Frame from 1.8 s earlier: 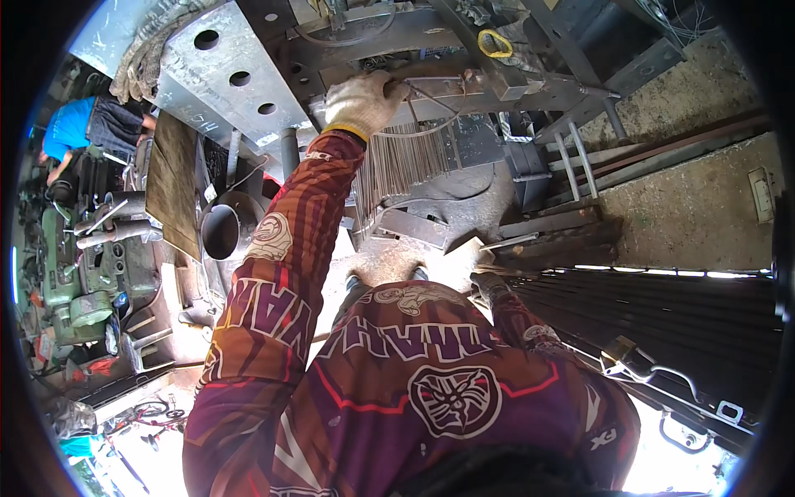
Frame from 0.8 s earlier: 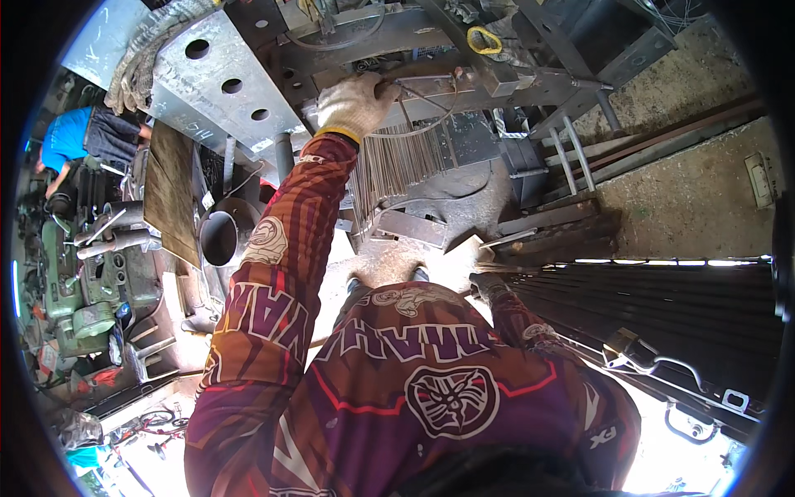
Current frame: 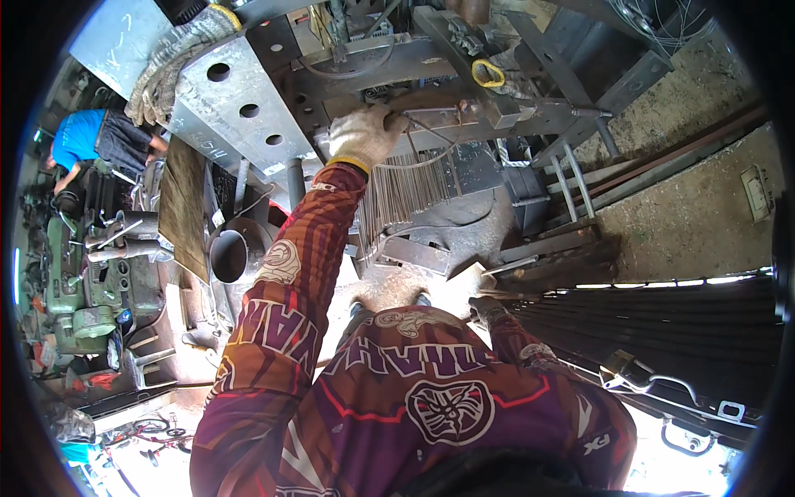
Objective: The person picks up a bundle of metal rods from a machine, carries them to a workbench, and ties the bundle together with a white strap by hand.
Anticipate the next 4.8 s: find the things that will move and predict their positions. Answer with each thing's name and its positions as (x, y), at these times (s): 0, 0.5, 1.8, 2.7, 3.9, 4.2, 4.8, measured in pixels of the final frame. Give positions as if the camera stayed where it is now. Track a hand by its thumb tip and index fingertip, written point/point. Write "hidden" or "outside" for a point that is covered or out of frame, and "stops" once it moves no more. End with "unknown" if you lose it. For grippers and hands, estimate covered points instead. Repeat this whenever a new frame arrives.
left hand: (403, 119)/(384, 113) (400, 122)/(386, 113) (401, 126)/(384, 120) (399, 117)/(392, 112) (388, 123)/(387, 117) stops
right hand: (467, 299)/(470, 308) (466, 301)/(468, 309) (464, 307)/(468, 317) (421, 299)/(429, 304) (365, 245)/(377, 248) (366, 249)/(378, 253) (370, 263)/(377, 270)

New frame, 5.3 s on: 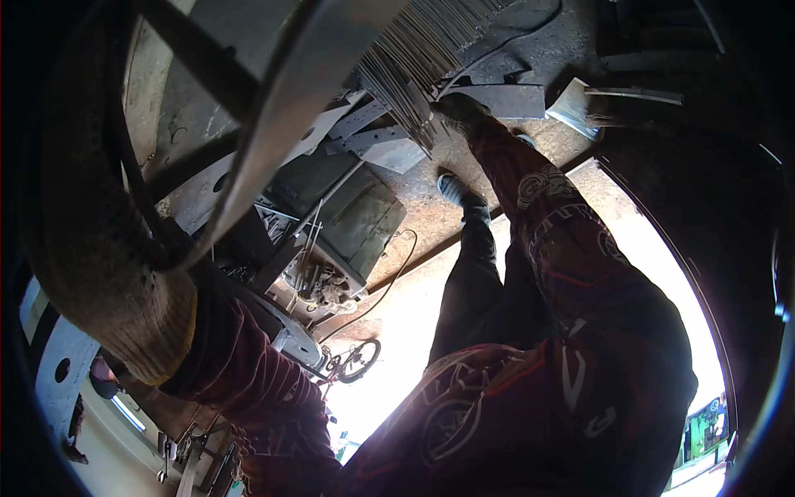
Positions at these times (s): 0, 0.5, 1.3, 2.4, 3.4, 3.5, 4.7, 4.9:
thin metal rod: hidden hidden hidden hidden hidden hidden (425, 62) (443, 74)
right hand: (427, 103)/(438, 103) (435, 67)/(435, 72) (431, 85)/(450, 88) (425, 25)/(428, 6) (433, 19)/(435, 15) (436, 18)/(438, 13) (426, 63)/(434, 40) (446, 98)/(456, 84)

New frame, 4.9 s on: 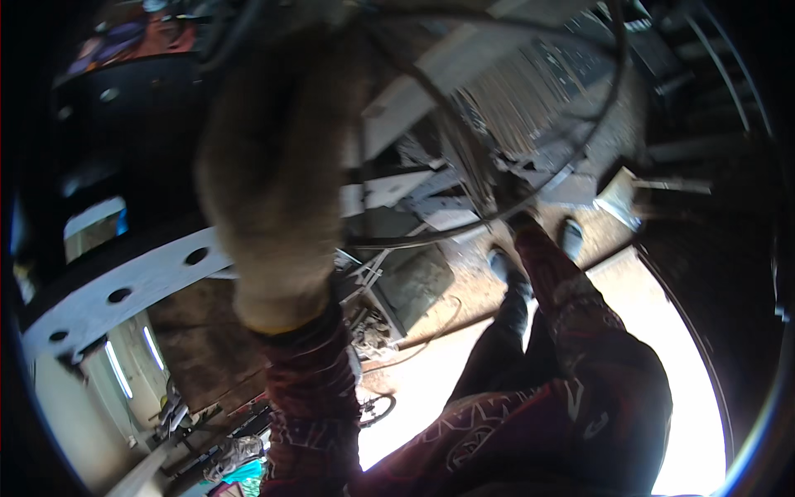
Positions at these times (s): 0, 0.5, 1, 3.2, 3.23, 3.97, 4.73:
thin metal rod: (479, 168) (450, 179) (434, 205) (709, 200) (709, 201) (687, 152) (659, 86)
left hand: (334, 99)/(338, 49) (321, 101)/(302, 86) (331, 97)/(305, 79) (342, 36)/(314, 34) (341, 37)/(314, 35) (334, 42)/(314, 47) (349, 44)/(320, 37)
right hand: (480, 191)/(490, 178) (465, 202)/(473, 205) (459, 211)/(461, 216) (688, 354)/(712, 311) (691, 356)/(714, 313) (698, 290)/(704, 251) (687, 276)/(684, 228)

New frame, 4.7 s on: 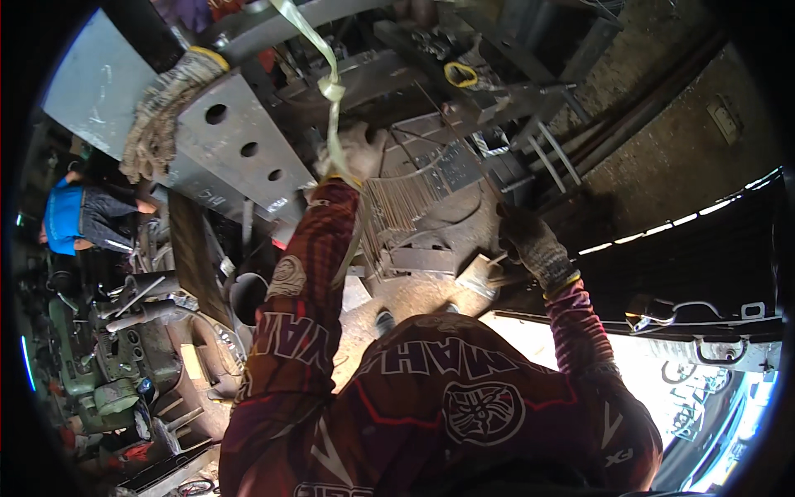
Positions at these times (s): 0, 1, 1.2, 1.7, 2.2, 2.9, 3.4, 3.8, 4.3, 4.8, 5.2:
thin metal rod: (477, 159) (477, 164) (475, 158) (488, 114) (408, 200) (413, 258) (373, 226) (364, 223) hidden hidden hidden
left hand: (381, 132)/(363, 124) (326, 142)/(332, 129) (363, 182)/(360, 169) (395, 233)/(392, 218) (440, 275)/(446, 257) (442, 298)/(443, 295) (383, 241)/(387, 239) (367, 236)/(360, 238) (382, 251)/(367, 238) (361, 296)/(352, 290) (381, 309)/(375, 308)
right hand: (503, 228)/(496, 211) (505, 227)/(501, 218) (501, 221)/(501, 223) (522, 202)/(515, 199) (480, 296)/(482, 293) (451, 306)/(446, 299) (477, 318)/(482, 315) (499, 382)/(498, 390) (478, 364)/(479, 369) (453, 287)/(453, 284) (474, 259)/(476, 266)

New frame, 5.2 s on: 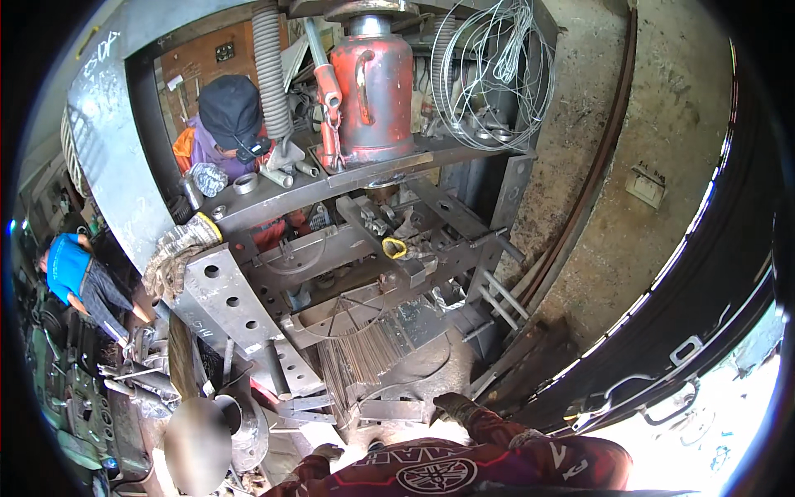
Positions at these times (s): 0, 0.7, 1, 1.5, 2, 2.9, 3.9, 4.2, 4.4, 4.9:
left hand: (347, 450)/(343, 450) (360, 399)/(356, 386) (339, 400)/(339, 384) (326, 407)/(323, 394) (284, 339)/(295, 332) (376, 378)/(374, 364) (358, 376)/(355, 367) (351, 377)/(348, 366) (332, 405)/(329, 397) (327, 437)/(323, 434)
right hand: (432, 403)/(434, 410) (423, 372)/(421, 367) (373, 325)/(376, 309) (368, 360)/(366, 350) (310, 378)/(293, 337) (354, 403)/(344, 388) (353, 396)/(343, 387) (355, 404)/(349, 399) (362, 405)/(357, 402) (394, 404)/(392, 402)

